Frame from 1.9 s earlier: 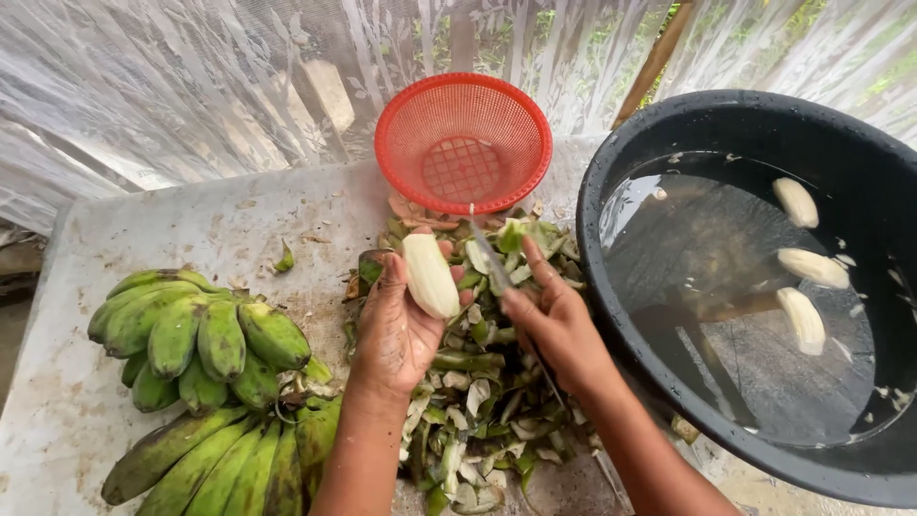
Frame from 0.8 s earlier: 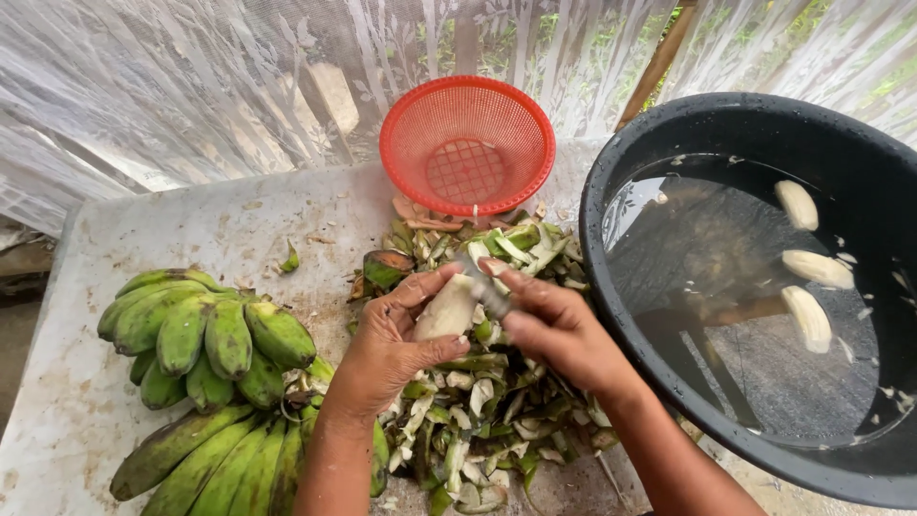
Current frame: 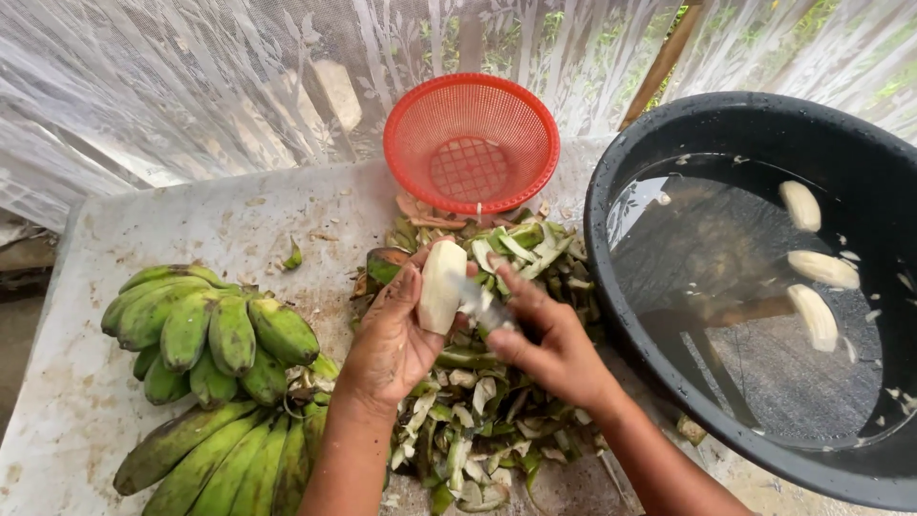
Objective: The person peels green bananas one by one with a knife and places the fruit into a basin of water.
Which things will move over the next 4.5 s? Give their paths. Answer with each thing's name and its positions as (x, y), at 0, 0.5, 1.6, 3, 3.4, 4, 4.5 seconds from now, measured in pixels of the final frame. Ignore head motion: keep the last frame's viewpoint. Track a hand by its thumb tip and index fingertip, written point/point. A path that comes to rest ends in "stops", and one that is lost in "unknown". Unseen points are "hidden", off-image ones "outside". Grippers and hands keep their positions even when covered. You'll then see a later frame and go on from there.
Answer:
kitchen knife: (480, 304) (497, 267) (486, 306) (488, 299) (452, 347) (466, 347) (485, 317)
left hand: (406, 268)/(444, 242) (407, 268)/(452, 245) (415, 269)/(452, 253) (403, 276)/(432, 251) (409, 277)/(436, 254) (415, 276)/(449, 263) (406, 277)/(445, 258)
right hand: (492, 339)/(498, 264) (507, 299)/(526, 226) (500, 337)/(506, 257) (501, 330)/(509, 251) (466, 381)/(455, 306) (484, 378)/(481, 286) (499, 348)/(500, 265)

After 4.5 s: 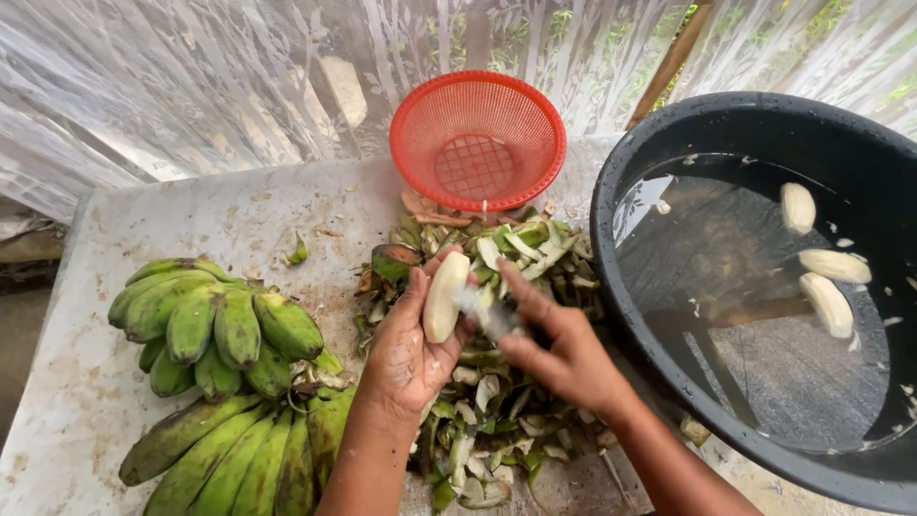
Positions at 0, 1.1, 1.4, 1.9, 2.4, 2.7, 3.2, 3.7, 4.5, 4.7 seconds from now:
kitchen knife: (489, 314) (520, 282) (487, 266) (455, 336) (469, 305) (473, 308) (479, 309) (477, 317) (481, 318) (481, 330)
left hand: (410, 273)/(449, 255) (413, 268)/(447, 256) (422, 256)/(451, 249) (423, 258)/(447, 240) (438, 266)/(454, 244) (438, 268)/(453, 249) (446, 269)/(464, 248) (445, 276)/(461, 258) stops
right hand: (503, 345)/(505, 262) (522, 310)/(499, 285) (500, 285)/(509, 280) (471, 348)/(482, 333) (482, 322)/(502, 318) (484, 325)/(501, 318) (487, 323)/(500, 324) (489, 332)/(511, 324) (488, 331)/(494, 323) (486, 340)/(492, 329)

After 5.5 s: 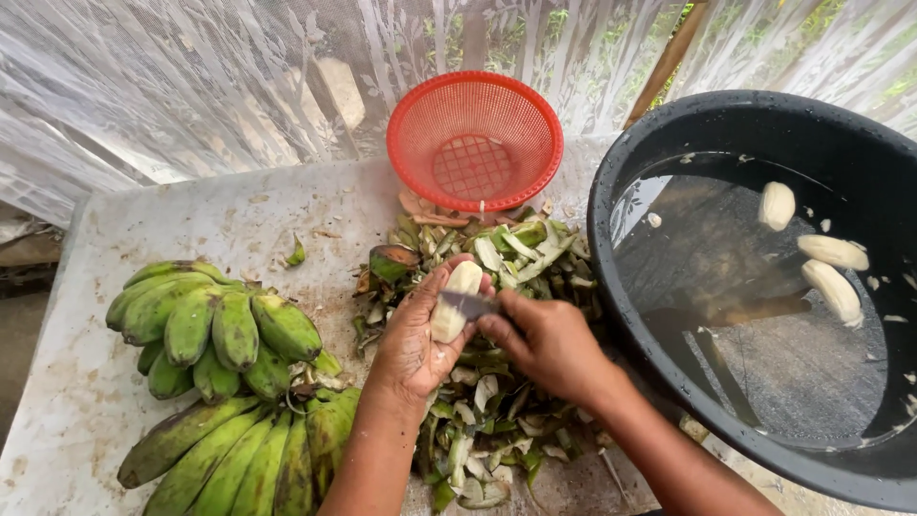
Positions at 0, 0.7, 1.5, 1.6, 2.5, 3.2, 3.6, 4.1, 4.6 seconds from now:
kitchen knife: (470, 304) (494, 277) (508, 275) (503, 281) (500, 292) (522, 279) (475, 312) (473, 340) (490, 283)
peeled banana: (456, 301) (455, 300) (456, 290) (449, 292) (454, 300) (453, 306) (451, 320) (448, 294) (460, 315)
left hand: (438, 270)/(465, 256) (441, 275)/(462, 250) (468, 317)/(461, 247) (467, 322)/(458, 249) (452, 316)/(458, 254) (470, 338)/(462, 263) (481, 345)/(469, 275) (427, 282)/(448, 252) (443, 294)/(469, 275)
right hand: (482, 322)/(494, 317) (505, 295)/(518, 303) (514, 293)/(525, 290) (516, 302)/(506, 257) (517, 320)/(508, 272) (534, 297)/(526, 267) (495, 345)/(487, 284) (486, 369)/(480, 304) (505, 314)/(500, 267)

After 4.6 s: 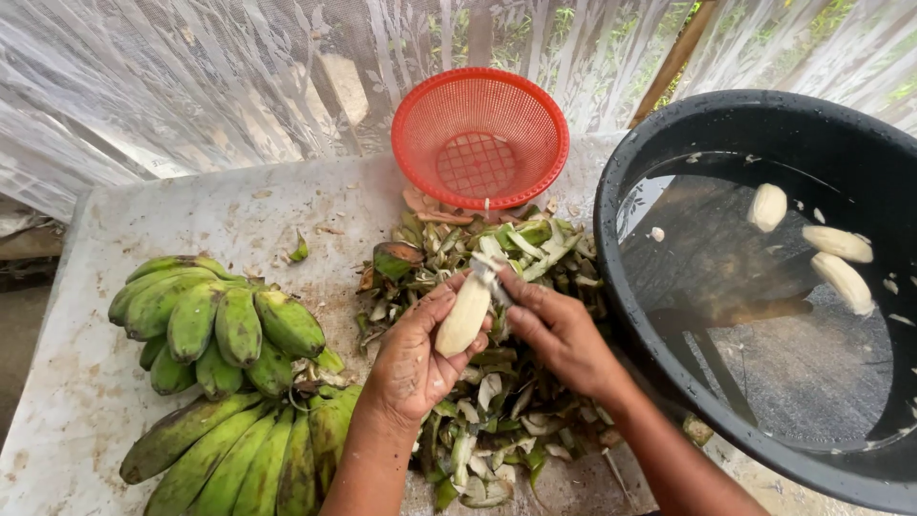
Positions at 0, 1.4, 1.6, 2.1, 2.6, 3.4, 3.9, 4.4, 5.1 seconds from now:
kitchen knife: (493, 282) (472, 325) (497, 273) (483, 281) (489, 273) (537, 300) (591, 323) (590, 283) (421, 331)
peeled banana: (463, 314) (453, 311) (452, 323) (452, 323) (447, 323) (526, 292) (582, 270) (678, 175) (678, 175)
bunch of short green bananas: (212, 325) (212, 325) (212, 325) (212, 325) (212, 325) (212, 325) (212, 325) (211, 322) (324, 356)
single green banana: (291, 322) (291, 322) (291, 322) (291, 322) (291, 322) (291, 322) (291, 322) (291, 322) (404, 338)
left hand: (447, 293)/(473, 274) (435, 290)/(459, 261) (438, 301)/(464, 269) (435, 299)/(458, 271) (433, 300)/(455, 271) (511, 295)/(507, 257) (471, 276)/(471, 253) (294, 361)/(281, 293) (380, 345)/(375, 309)
right hand: (508, 313)/(503, 266) (494, 355)/(482, 303) (515, 304)/(511, 260) (504, 317)/(493, 278) (503, 310)/(502, 279) (533, 330)/(502, 296) (603, 279)/(576, 259) (566, 289)/(531, 264) (404, 372)/(414, 307)

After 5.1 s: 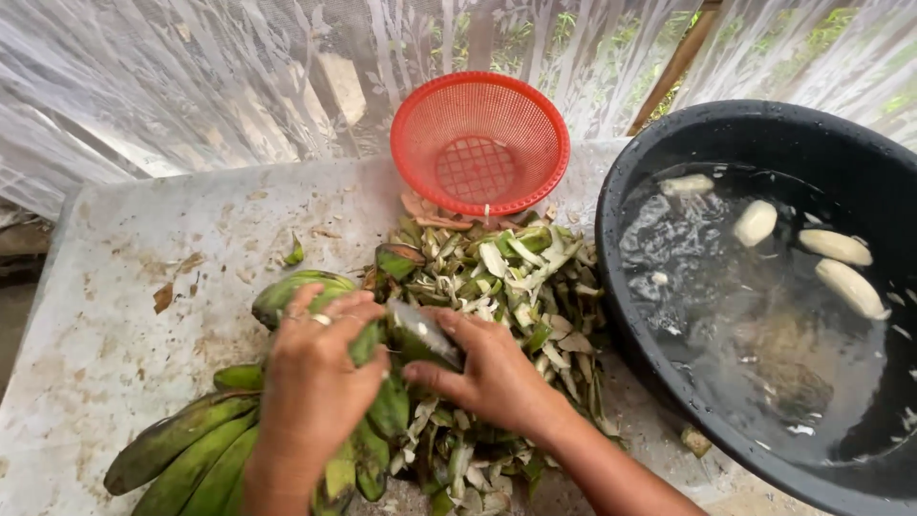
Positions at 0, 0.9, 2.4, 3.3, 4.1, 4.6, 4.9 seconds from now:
kitchen knife: (426, 334) (553, 314) (519, 281) (518, 253) (475, 255) (503, 243) (517, 261)
bunch of short green bananas: (327, 358) (334, 341) stops
single green banana: (408, 341) (477, 276) (480, 288) (489, 294) (459, 239) (458, 236) (452, 242)
left hand: (383, 347)/(379, 310) (502, 326)/(474, 291) (464, 304)/(472, 257) (506, 334)/(495, 273) (437, 233)/(455, 228) (455, 243)/(450, 211) (428, 232)/(448, 216)
right hand: (408, 376)/(418, 309) (499, 336)/(522, 269) (533, 274)/(524, 292) (525, 251)/(501, 224) (483, 289)/(500, 228) (510, 254)/(500, 240) (542, 259)/(518, 275)

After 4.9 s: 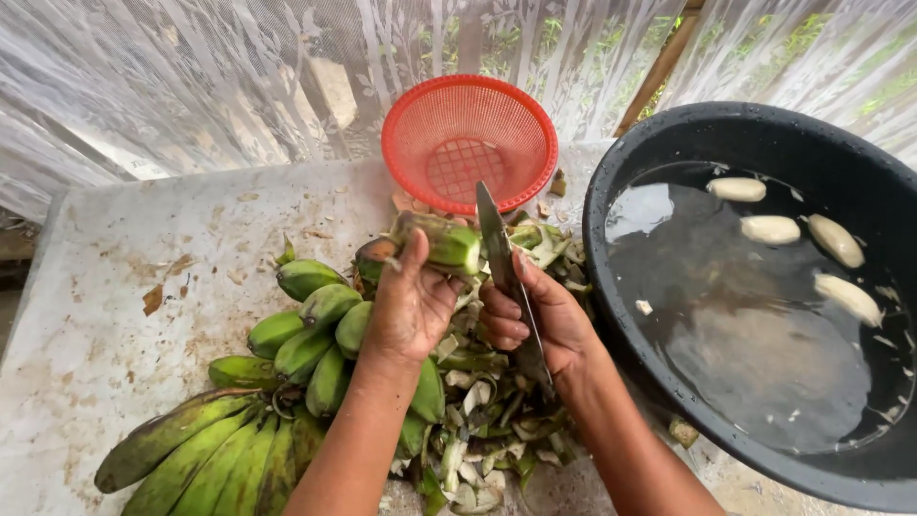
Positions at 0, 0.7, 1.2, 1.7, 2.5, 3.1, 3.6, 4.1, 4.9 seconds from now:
kitchen knife: (502, 261) (496, 261) (445, 325) (447, 313) (451, 291) (489, 282) (446, 266) (436, 247) (477, 258)
single green banana: (437, 244) (411, 260) (388, 260) (422, 265) (435, 256) (443, 268) (443, 252) (434, 251) (449, 267)
left hand: (413, 234)/(433, 219) (388, 238)/(391, 224) (365, 243)/(360, 226) (397, 248)/(403, 225) (407, 241)/(434, 232) (410, 245)/(433, 228) (431, 258)/(425, 217) (448, 262)/(423, 228) (444, 271)/(436, 231)
right hand: (525, 258)/(502, 275) (504, 288)/(516, 231) (472, 349)/(455, 300) (525, 319)/(539, 257) (468, 319)/(466, 262) (497, 285)/(473, 268) (463, 294)/(475, 218) (454, 272)/(438, 236) (502, 268)/(474, 252)

